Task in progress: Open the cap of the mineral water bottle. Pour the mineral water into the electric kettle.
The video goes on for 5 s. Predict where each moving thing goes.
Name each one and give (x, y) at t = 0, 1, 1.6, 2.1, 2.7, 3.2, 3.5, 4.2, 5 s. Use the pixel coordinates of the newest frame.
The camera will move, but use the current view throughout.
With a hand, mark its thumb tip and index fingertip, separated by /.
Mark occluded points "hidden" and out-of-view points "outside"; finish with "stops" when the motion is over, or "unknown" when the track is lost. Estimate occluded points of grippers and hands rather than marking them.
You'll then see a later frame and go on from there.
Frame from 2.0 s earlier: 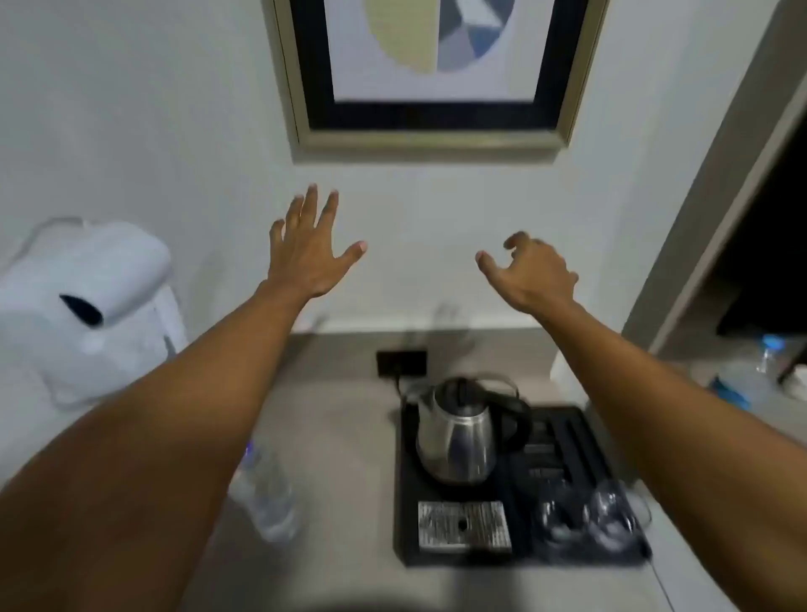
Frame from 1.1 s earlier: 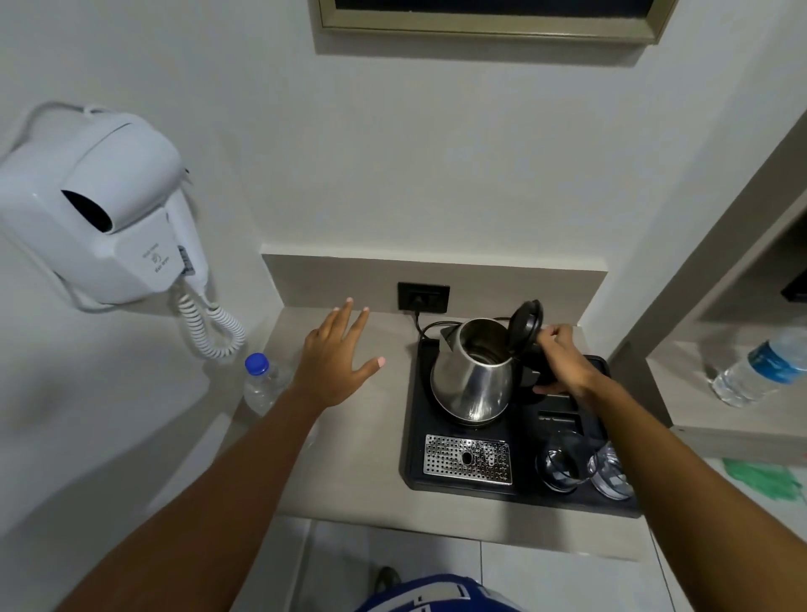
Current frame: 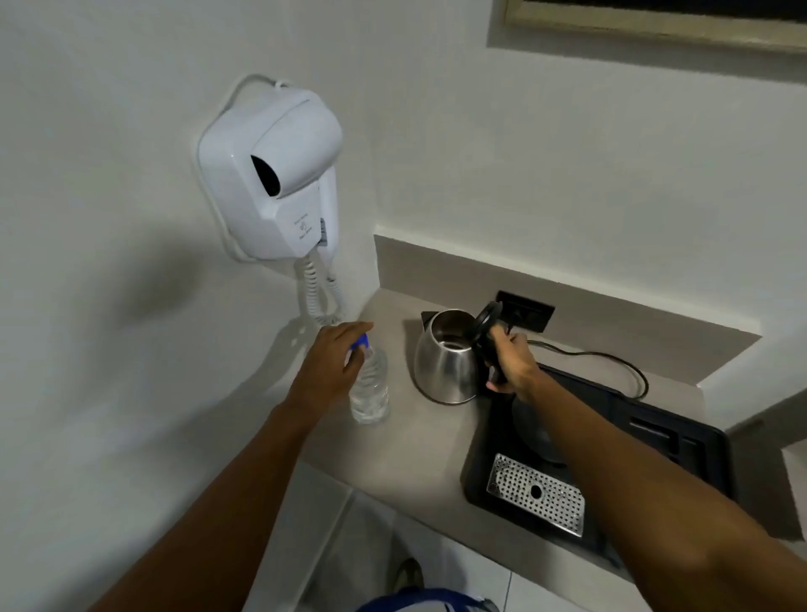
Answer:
steel electric kettle with black lid: (451, 357) (439, 345) (439, 348) (443, 348) stops
clear plastic water bottle without label: (367, 382) (366, 379) (364, 377) (386, 366) (376, 395) (370, 388) (371, 385) (371, 383) (373, 376)
blue bottle cap: (361, 341) (394, 440) stops
left hand: (356, 348)/(364, 326) (400, 447)/(393, 430) (387, 396)/(370, 373) (404, 385)/(387, 353) (405, 408)/(398, 381) (398, 404)/(390, 381) (397, 401)/(387, 380) (395, 398)/(384, 378) (398, 391)/(386, 367)

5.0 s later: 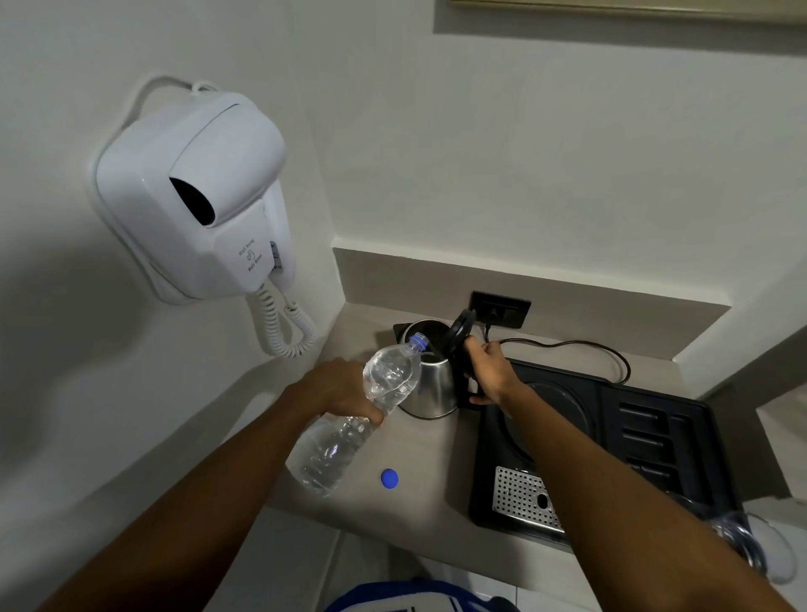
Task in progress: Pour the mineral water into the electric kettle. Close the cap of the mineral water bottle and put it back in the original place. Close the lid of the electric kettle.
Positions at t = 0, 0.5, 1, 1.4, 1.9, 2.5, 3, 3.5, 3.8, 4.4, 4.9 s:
steel electric kettle with black lid: (432, 370) (428, 370) (424, 368) (425, 366) (423, 367) (424, 367) (432, 364) (437, 363) (474, 343) (571, 401) (581, 405)
clear plastic water bottle without label: (356, 415) (367, 391) (348, 396) stops
blue bottle cap: (390, 478) (390, 478) (390, 478) (387, 478) (355, 371) (339, 358) stops
left hand: (385, 425)/(367, 399) (384, 412)/(360, 375) (381, 432)/(331, 394) (395, 495)/(384, 468) (361, 373)/(351, 357) (351, 366)/(335, 339) (442, 372)/(415, 329) (452, 378)/(420, 333) (477, 350)/(470, 319) (581, 385)/(573, 377) (583, 393)/(565, 359)
right hand: (462, 332)/(469, 350) (462, 333)/(469, 352) (460, 333)/(466, 351) (464, 335)/(470, 348) (462, 333)/(468, 347) (461, 331)/(469, 350) (421, 329)/(475, 338) (433, 325)/(481, 337) (490, 299)/(523, 321) (606, 349)/(638, 366) (648, 366)/(650, 375)

